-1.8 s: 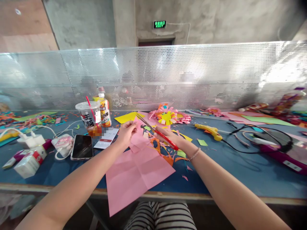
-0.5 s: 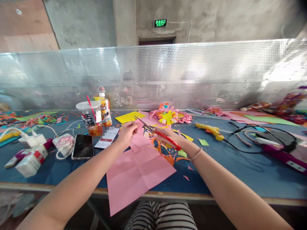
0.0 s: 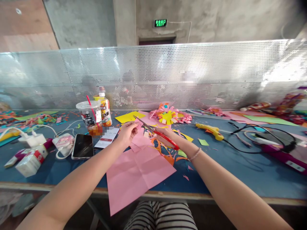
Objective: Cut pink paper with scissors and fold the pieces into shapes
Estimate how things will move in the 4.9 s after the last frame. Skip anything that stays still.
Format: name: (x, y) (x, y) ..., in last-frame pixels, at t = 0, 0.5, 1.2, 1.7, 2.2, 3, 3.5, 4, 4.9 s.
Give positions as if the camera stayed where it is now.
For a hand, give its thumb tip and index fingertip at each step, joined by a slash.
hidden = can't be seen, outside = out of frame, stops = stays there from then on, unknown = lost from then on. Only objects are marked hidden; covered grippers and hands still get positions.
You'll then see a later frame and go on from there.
red-handled scissors: (157, 133) (157, 133) (156, 134) (157, 130) (161, 125) (160, 135) (161, 138) (162, 141) (162, 141)
small pink paper piece: (140, 127) (140, 128) (141, 129) (140, 128) (141, 127) (141, 128) (147, 131) (145, 131) (147, 131)
left hand: (139, 124)/(137, 125) (140, 124)/(138, 126) (140, 124)/(138, 125) (141, 124)/(140, 124) (140, 125)/(140, 124) (142, 128)/(141, 126) (150, 133)/(146, 130) (147, 129)/(144, 128) (148, 127)/(147, 127)
right hand: (153, 135)/(157, 139) (153, 137)/(154, 140) (151, 136)/(156, 141) (155, 133)/(156, 137) (157, 126)/(160, 132) (163, 136)/(166, 129) (150, 132)/(151, 132) (154, 129)/(154, 130) (152, 130)/(152, 130)

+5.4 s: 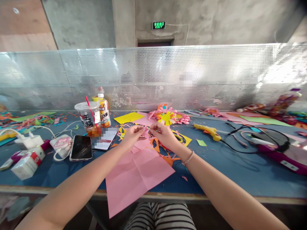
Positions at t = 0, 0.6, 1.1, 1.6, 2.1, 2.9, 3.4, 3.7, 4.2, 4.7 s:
left hand: (146, 128)/(146, 128) (147, 129)/(146, 129) (147, 130)/(147, 129) (148, 132)/(148, 130) (149, 132)/(148, 130) (149, 133)/(147, 131) (148, 133)/(148, 131) (148, 133)/(147, 131) (149, 136)/(147, 133) (151, 136)/(148, 134)

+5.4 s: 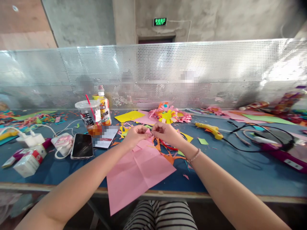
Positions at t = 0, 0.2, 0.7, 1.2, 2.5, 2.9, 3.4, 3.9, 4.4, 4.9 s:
left hand: (152, 135)/(149, 132) (151, 132)/(148, 130) (151, 134)/(149, 131) (152, 133)/(152, 132) (147, 130)/(146, 128) (147, 130)/(146, 129) (148, 129)/(146, 129) (149, 130)/(148, 129) (147, 129)/(146, 127) (147, 128)/(147, 125)

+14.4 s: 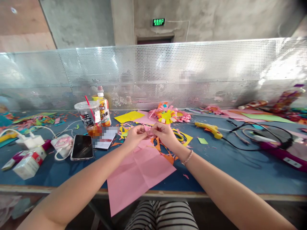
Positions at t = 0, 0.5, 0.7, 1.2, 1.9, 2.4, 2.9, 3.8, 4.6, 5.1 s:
right hand: (150, 129)/(153, 133) (149, 129)/(150, 131) (150, 130)/(150, 132) (150, 132)/(146, 132) (149, 132)/(149, 131) (148, 133)/(150, 131) (149, 134)/(150, 131) (151, 133)/(151, 130) (154, 131)/(150, 131) (152, 127)/(152, 129)

